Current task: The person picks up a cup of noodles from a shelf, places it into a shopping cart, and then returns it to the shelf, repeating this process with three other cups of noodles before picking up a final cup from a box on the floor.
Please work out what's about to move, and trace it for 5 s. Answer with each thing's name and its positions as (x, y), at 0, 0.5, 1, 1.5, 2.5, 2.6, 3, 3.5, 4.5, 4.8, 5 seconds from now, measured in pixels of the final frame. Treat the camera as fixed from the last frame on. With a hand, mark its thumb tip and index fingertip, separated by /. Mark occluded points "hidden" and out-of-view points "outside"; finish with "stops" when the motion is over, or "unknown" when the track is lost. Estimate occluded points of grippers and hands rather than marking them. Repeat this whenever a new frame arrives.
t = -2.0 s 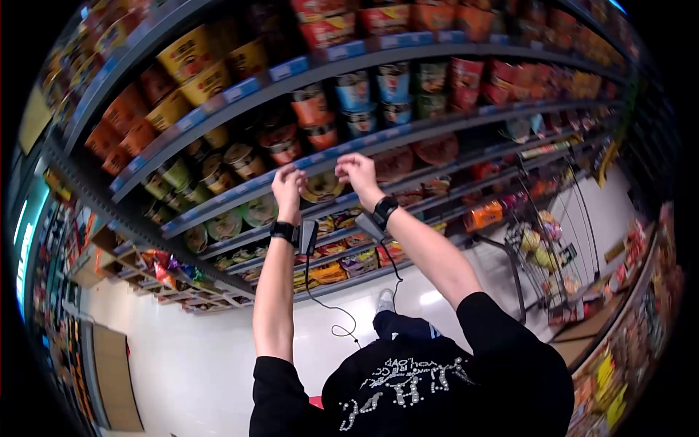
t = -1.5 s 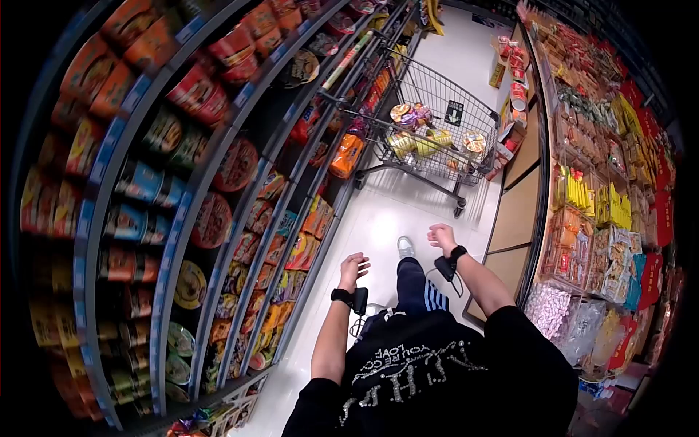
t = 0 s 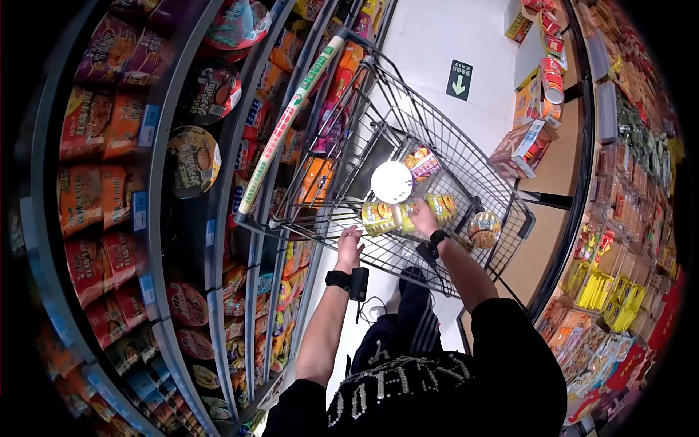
dark purple noodle cup: (392, 182) (407, 208) (393, 246) (305, 377) outside outside outside outside outside stops
left hand: (358, 231)/(355, 222) (388, 225)/(381, 208) (373, 253)/(371, 234) (279, 373)/(284, 352) outside/(201, 434) outside outside outside outside outside outside
right hand: (408, 209)/(414, 197) (417, 213)/(419, 209) (412, 256)/(406, 233) (317, 368)/(314, 351) outside/(201, 429) outside outside outside outside/(122, 436) outside/(128, 436) outside

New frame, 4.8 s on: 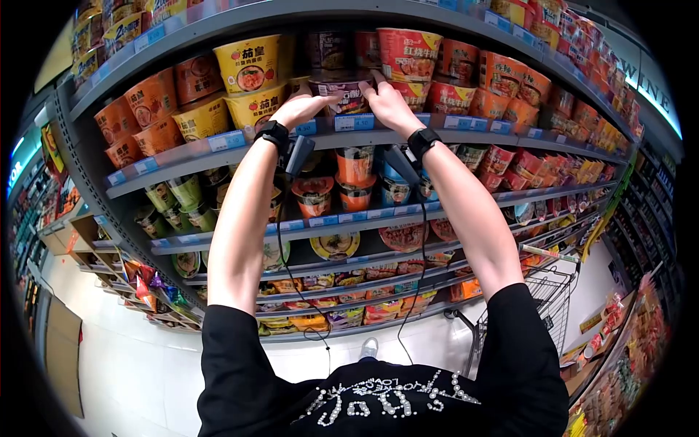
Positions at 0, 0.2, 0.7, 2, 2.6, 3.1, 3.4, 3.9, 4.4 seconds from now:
dark purple noodle cup: (524, 337) (524, 337) (524, 337) (524, 337) (531, 328) (535, 327) (533, 317) (474, 338) (450, 349)
left hand: (340, 92)/(329, 96) (339, 114)/(314, 116) (397, 269)/(395, 260) (522, 312)/(521, 314) (517, 313)/(516, 315) (517, 312)/(516, 312) (521, 308)/(517, 308) (459, 327)/(469, 327) (432, 338)/(439, 338)
right hand: (363, 79)/(373, 77) (368, 94)/(377, 91) (426, 295)/(426, 287) (535, 340)/(528, 342) (537, 333)/(533, 329) (541, 335)/(535, 332) (543, 325)/(532, 321) (500, 328)/(482, 326) (473, 343)/(458, 337)

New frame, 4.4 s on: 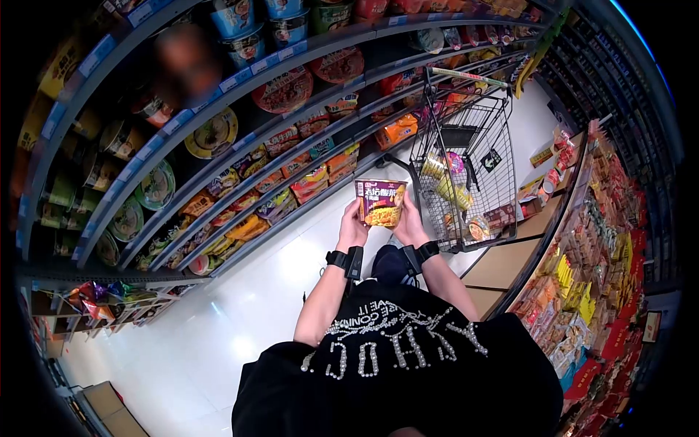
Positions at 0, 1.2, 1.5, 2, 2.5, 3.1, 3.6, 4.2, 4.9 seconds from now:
dark purple noodle cup: (381, 203) (355, 201) (319, 157) hidden hidden hidden hidden hidden hidden
left hand: (355, 197)/(365, 194) (326, 191)/(339, 187) (306, 148)/(300, 141) unknown
right hand: (407, 189)/(387, 187) (384, 182)/(366, 180) (358, 132)/(341, 126) unknown

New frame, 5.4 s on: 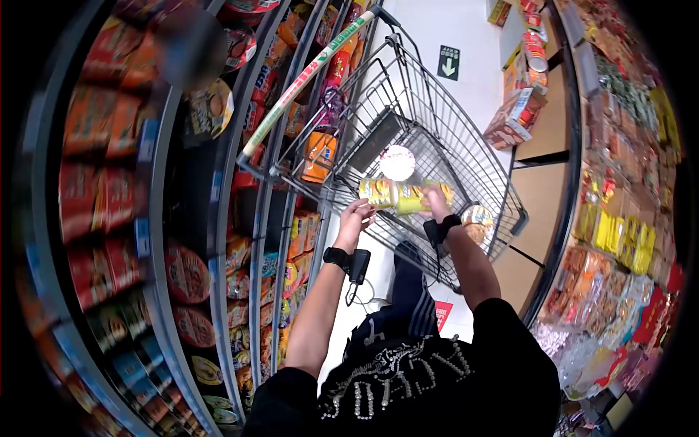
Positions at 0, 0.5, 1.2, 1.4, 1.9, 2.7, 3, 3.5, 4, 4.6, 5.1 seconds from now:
magenta noodle cup: (398, 163) (398, 162) (397, 155) (408, 160) (358, 253) (327, 391) (326, 402) (328, 405) (329, 404) (292, 413) hidden
left hand: (365, 204)/(367, 198) (373, 174)/(375, 173) (381, 181)/(382, 179) (379, 189)/(380, 185) (328, 240)/(335, 226) (311, 392)/(308, 374) (313, 401)/(303, 382) (308, 403)/(300, 388) (308, 404)/(301, 390) (278, 414)/(265, 398) unknown
right hand: (423, 189)/(427, 184) (403, 156)/(404, 154) (406, 151)/(410, 148) (417, 161)/(415, 159) (380, 219)/(358, 229) (332, 379)/(323, 372) (330, 400)/(323, 378) (329, 402)/(322, 384) (331, 400)/(323, 385) (288, 417)/(274, 397) unknown

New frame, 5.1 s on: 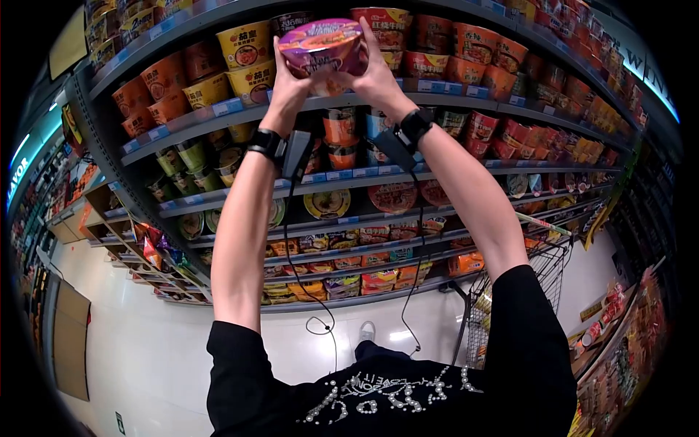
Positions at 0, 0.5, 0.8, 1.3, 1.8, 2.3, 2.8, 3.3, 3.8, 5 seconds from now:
magenta noodle cup: (321, 52) (319, 30) (321, 31) (321, 31) hidden hidden hidden hidden hidden hidden
yellow-green noodle cup: (488, 301) (488, 301) (488, 301) (488, 301) (488, 301) (488, 301) (488, 301) (488, 301) (502, 295) (534, 281)
left hand: (331, 67)/(280, 39) (311, 42)/(295, 27) (314, 64)/(306, 53) (391, 271)/(394, 268) (467, 303)/(470, 303) (513, 275)/(513, 275) (519, 260)/(518, 261) (533, 254)/(533, 256) (537, 244)/(535, 247) (544, 239)/(542, 242)
right hand: (331, 76)/(366, 20) (331, 48)/(343, 18) (338, 61)/(343, 44) (430, 292)/(425, 289) (495, 342)/(492, 339) (517, 325)/(511, 324) (514, 300)/(511, 301) (539, 295)/(536, 294) (522, 274)/(523, 276) (559, 272)/(552, 273)

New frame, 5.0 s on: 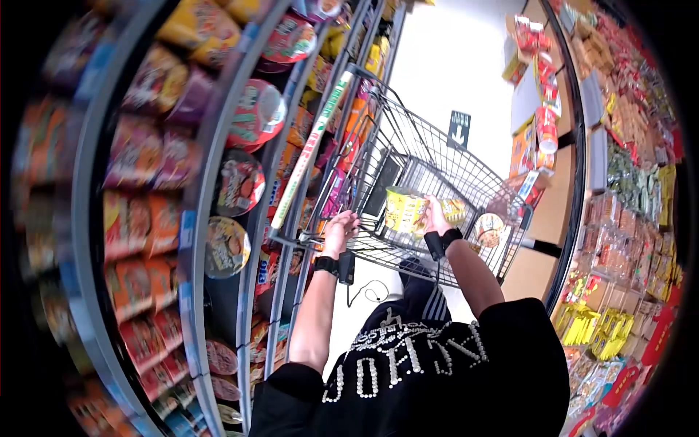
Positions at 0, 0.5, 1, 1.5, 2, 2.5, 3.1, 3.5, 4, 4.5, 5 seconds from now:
yellow-green noodle cup: (405, 212) (346, 261) (303, 304) (286, 329) (184, 382) (88, 409) (83, 385) (85, 380) (82, 369) (91, 377) hidden
left hand: (346, 214)/(351, 209) (299, 287)/(317, 276) (276, 356)/(271, 335) (265, 375)/(259, 357) (186, 422)/(164, 397) unknown
right hand: (425, 193)/(417, 197) (346, 264)/(329, 277) (305, 335)/(287, 336) (290, 355)/(273, 355) (187, 417)/(161, 375) unknown

